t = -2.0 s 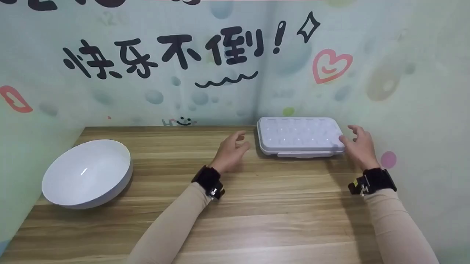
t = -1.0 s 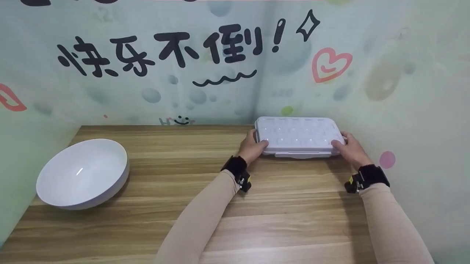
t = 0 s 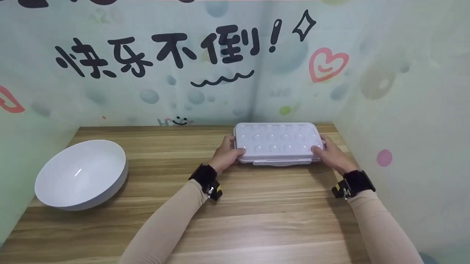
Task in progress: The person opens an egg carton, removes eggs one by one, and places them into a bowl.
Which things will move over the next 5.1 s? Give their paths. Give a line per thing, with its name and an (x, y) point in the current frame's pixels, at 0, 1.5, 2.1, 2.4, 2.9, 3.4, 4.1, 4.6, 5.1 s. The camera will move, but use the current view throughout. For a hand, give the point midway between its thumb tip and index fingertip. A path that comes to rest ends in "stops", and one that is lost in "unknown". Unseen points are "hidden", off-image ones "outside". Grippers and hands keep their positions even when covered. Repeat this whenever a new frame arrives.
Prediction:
white plastic egg carton: (278, 143) (258, 161) stops
large white bowl: (81, 175) (81, 175) (81, 175) (81, 175) (81, 175) (81, 175) (81, 175) (84, 175) (93, 175)
left hand: (239, 139) (215, 160) (216, 161) (216, 161) (214, 158) (176, 141) (69, 138) (43, 163) (52, 166)
right hand: (315, 135) (297, 154) (298, 155) (298, 155) (299, 153) (279, 146) (215, 159) (198, 167) (191, 166)

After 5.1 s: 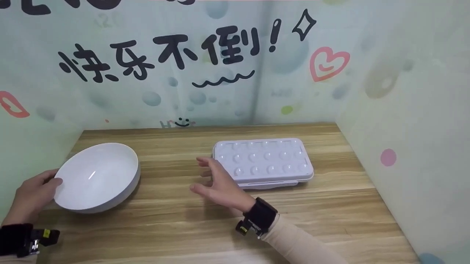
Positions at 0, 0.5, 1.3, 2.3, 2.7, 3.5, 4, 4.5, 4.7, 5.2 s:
large white bowl: (97, 177) (121, 173) (163, 166) (169, 164) stops
right hand: (193, 167) (186, 163) (191, 154) (209, 143) (255, 145) (271, 171) (273, 172) (272, 165) stops

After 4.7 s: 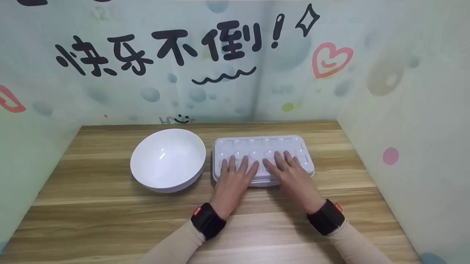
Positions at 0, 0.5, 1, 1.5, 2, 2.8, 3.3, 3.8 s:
left hand: (246, 165) (248, 164) (249, 164) (248, 163) (250, 168) (246, 168) (230, 163) (221, 162)
right hand: (272, 162) (271, 160) (272, 161) (271, 161) (271, 165) (271, 165) (274, 163) (285, 147)

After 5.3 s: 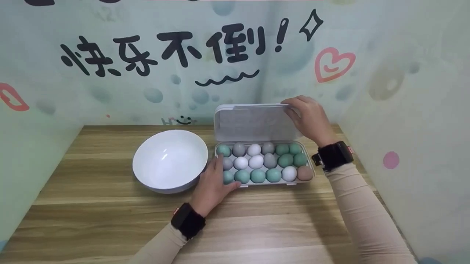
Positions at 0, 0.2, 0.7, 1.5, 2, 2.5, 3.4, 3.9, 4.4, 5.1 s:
green egg: (228, 177) (228, 177) (228, 177) (228, 177) (228, 177) (228, 177) (228, 177) (228, 177) (223, 176) (227, 165)
left hand: (230, 163) (230, 163) (231, 163) (231, 164) (231, 164) (231, 165) (208, 147) (205, 147) (205, 146) (204, 143)
right hand: (282, 102) (281, 97) (279, 91) (277, 93) (278, 97) (274, 103) (234, 159) (221, 169) (221, 172) (222, 161)

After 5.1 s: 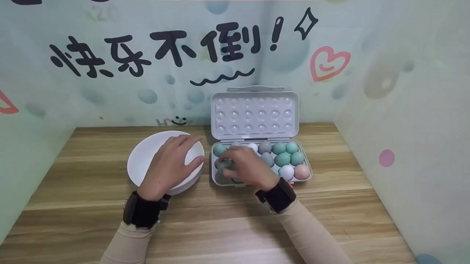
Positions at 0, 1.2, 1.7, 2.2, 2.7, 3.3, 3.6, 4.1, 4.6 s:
green egg: (225, 165) (215, 152) (194, 144) (165, 142) (155, 154) (160, 167) (160, 167) (164, 175) (164, 175)
left hand: (201, 143) (216, 146) (195, 139) (165, 138) (157, 150) (159, 161) (160, 159) (183, 140) (223, 148)
right hand: (220, 161) (217, 141) (227, 140) (242, 140) (242, 141) (245, 141) (244, 141) (243, 142) (237, 161)

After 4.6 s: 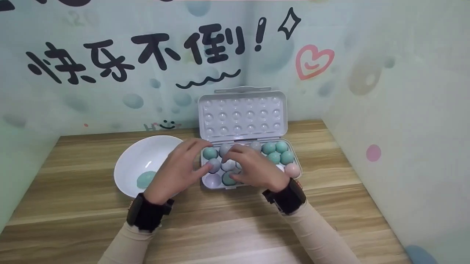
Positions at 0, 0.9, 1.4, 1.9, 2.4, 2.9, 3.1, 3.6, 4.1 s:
green egg: (229, 178) (229, 178) (229, 174) (227, 156) (219, 159) (204, 154) (188, 151) (163, 151) (156, 159)
left hand: (211, 151) (217, 157) (215, 155) (216, 151) (220, 155) (205, 150) (190, 146) (167, 146) (160, 156)
right hand: (226, 163) (227, 173) (226, 170) (224, 148) (219, 150) (222, 148) stops

